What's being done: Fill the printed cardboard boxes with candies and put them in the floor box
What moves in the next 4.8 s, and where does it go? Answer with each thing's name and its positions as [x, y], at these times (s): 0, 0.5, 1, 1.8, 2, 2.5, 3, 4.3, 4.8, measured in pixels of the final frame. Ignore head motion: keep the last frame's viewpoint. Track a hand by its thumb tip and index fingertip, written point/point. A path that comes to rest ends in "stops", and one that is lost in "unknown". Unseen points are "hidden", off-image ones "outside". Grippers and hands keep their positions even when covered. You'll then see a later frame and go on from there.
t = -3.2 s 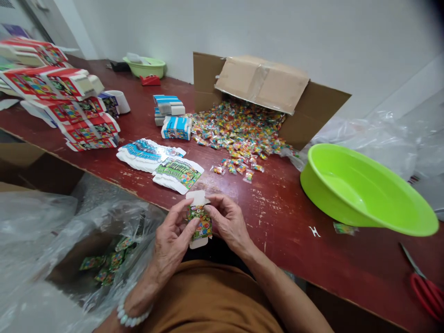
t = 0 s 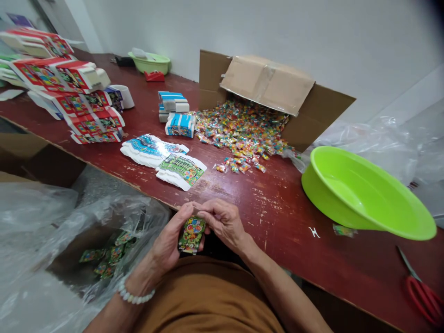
green printed candy box: [192, 234] [190, 235] [127, 219] hidden hidden hidden hidden hidden hidden
green printed candy box: hidden hidden [189, 168] [186, 224] [187, 225] [191, 209] [194, 223] [192, 227] [180, 251]
left hand: [197, 206]/[202, 209] [193, 202]/[206, 206] [131, 216]/[126, 204] [187, 222]/[203, 227] [191, 228]/[204, 229] [203, 212]/[202, 208] [198, 210]/[191, 202] [190, 198]/[206, 203] [185, 248]/[180, 247]
right hand: [198, 215]/[197, 217] [195, 216]/[195, 222] [198, 174]/[201, 166] [194, 198]/[198, 196] [193, 199]/[191, 193] [196, 201]/[199, 204] [200, 198]/[204, 202] [200, 212]/[193, 215] [218, 173]/[220, 172]

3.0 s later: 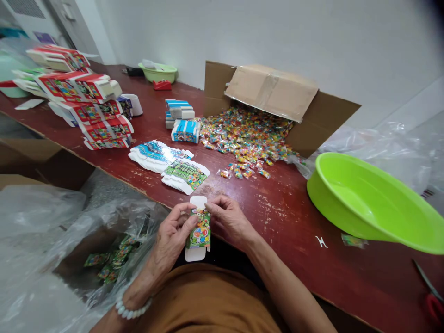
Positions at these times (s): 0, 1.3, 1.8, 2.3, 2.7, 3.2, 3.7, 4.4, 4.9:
green printed candy box: [198, 229] [197, 233] [184, 257] [181, 237] [187, 235] [187, 236] [192, 236] [196, 237] [192, 239]
wrapped candy: [224, 173] [224, 173] [222, 177] [193, 219] hidden hidden hidden hidden hidden
left hand: [202, 216]/[196, 208] [195, 204]/[210, 209] [189, 254]/[184, 253] [190, 237]/[193, 223] [196, 239]/[199, 220] [191, 214]/[197, 226] [196, 213]/[202, 225] [193, 204]/[209, 214] [198, 211]/[208, 211]
right hand: [205, 204]/[208, 208] [205, 218]/[197, 221] [222, 178]/[224, 177] [196, 217]/[195, 210] [196, 223]/[190, 222] [196, 216]/[197, 203] [199, 215]/[198, 207] [200, 219]/[196, 218] [195, 227]/[194, 226]

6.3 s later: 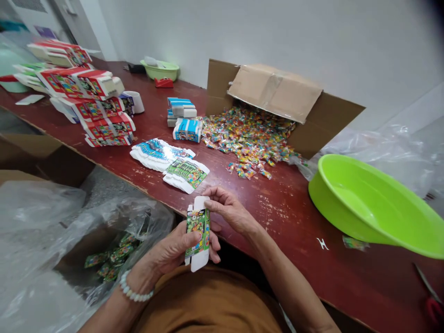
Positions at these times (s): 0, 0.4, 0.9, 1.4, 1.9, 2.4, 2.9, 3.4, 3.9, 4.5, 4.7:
green printed candy box: [198, 232] [203, 229] [202, 238] [200, 227] [204, 220] [201, 229] [202, 228] [202, 227] [202, 235] [169, 278] [180, 242]
wrapped candy: [266, 174] [266, 174] [266, 174] [266, 174] [266, 174] [266, 174] [266, 174] [266, 174] [266, 174] [263, 174] [249, 181]
left hand: [199, 235]/[217, 231] [207, 233]/[223, 238] [211, 239]/[216, 249] [216, 223]/[213, 223] [208, 217]/[195, 199] [203, 213]/[198, 207] [205, 211]/[201, 202] [200, 201]/[215, 211] [207, 209]/[213, 205] [167, 286]/[172, 279] [190, 242]/[190, 238]
right hand: [203, 203]/[202, 200] [209, 211]/[211, 194] [209, 234]/[211, 226] [205, 214]/[205, 214] [210, 208]/[213, 196] [206, 206]/[209, 208] [208, 206]/[210, 205] [204, 204]/[205, 206] [205, 218]/[206, 220] [262, 174]/[266, 177] [252, 181]/[252, 181]

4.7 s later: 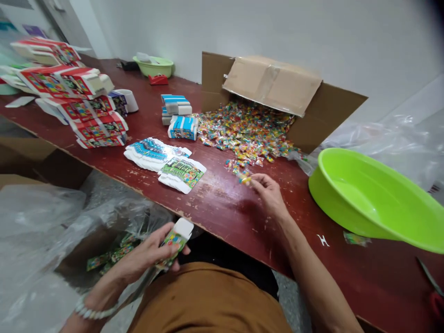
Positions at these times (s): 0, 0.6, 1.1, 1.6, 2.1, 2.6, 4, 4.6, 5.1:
green printed candy box: [174, 245] [192, 235] [190, 239] [192, 237] [174, 232] hidden hidden hidden hidden
green printed candy box: hidden hidden hidden hidden hidden [189, 174] [190, 216] [196, 233] [190, 233]
left hand: [184, 245]/[186, 240] [197, 217]/[203, 221] [190, 203]/[205, 216] [190, 205]/[207, 223] [174, 210]/[182, 202] unknown
right hand: [248, 179]/[249, 179] [210, 209]/[212, 200] [197, 223]/[195, 226] [193, 221]/[196, 221] [190, 214]/[187, 207] [192, 178]/[204, 170] [196, 207]/[195, 210] [198, 207]/[202, 207] [196, 210]/[197, 212]

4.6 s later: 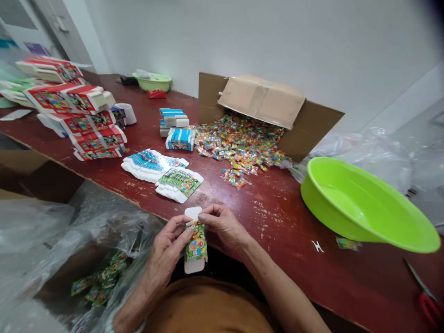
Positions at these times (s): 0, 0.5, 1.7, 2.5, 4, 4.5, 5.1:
green printed candy box: [196, 242] [191, 242] [171, 287] [188, 246] hidden hidden hidden
green printed candy box: hidden hidden hidden hidden [188, 182] [193, 207] [195, 213]
left hand: [194, 227]/[190, 222] [193, 211]/[202, 211] [176, 288]/[178, 276] [192, 222]/[200, 230] [125, 234]/[119, 225] [188, 210]/[182, 194] [193, 210]/[185, 212]
right hand: [198, 217]/[202, 216] [196, 219]/[197, 221] [235, 185]/[233, 187] [195, 227]/[193, 219] [191, 186]/[201, 180] [208, 188]/[207, 188] [202, 216]/[202, 201]

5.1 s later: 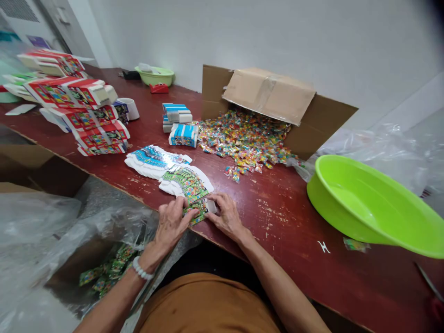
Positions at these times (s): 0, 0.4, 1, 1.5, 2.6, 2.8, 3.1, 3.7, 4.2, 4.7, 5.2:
green printed candy box: [198, 211] [204, 210] [219, 210] [213, 235] [211, 240] [214, 246] [209, 228] [209, 226] [203, 240] [201, 237] [199, 243]
flat green printed box: hidden [205, 220] [212, 215] hidden [218, 198] stops
left hand: [196, 208]/[188, 210] [204, 207]/[201, 213] [209, 207]/[208, 213] [225, 256]/[225, 250] [223, 245]/[224, 258] [232, 261]/[224, 263] [230, 237]/[224, 238] [214, 225]/[200, 208] [208, 219]/[201, 213] [197, 211]/[214, 229] [203, 214]/[209, 214]
right hand: [205, 214]/[205, 199] [209, 206]/[209, 200] [228, 206]/[228, 208] [214, 224]/[209, 208] [223, 237]/[218, 231] [222, 247]/[218, 228] [215, 226]/[215, 210] [215, 215]/[216, 206] [209, 218]/[211, 217] [205, 214]/[206, 216] [207, 219]/[202, 222]

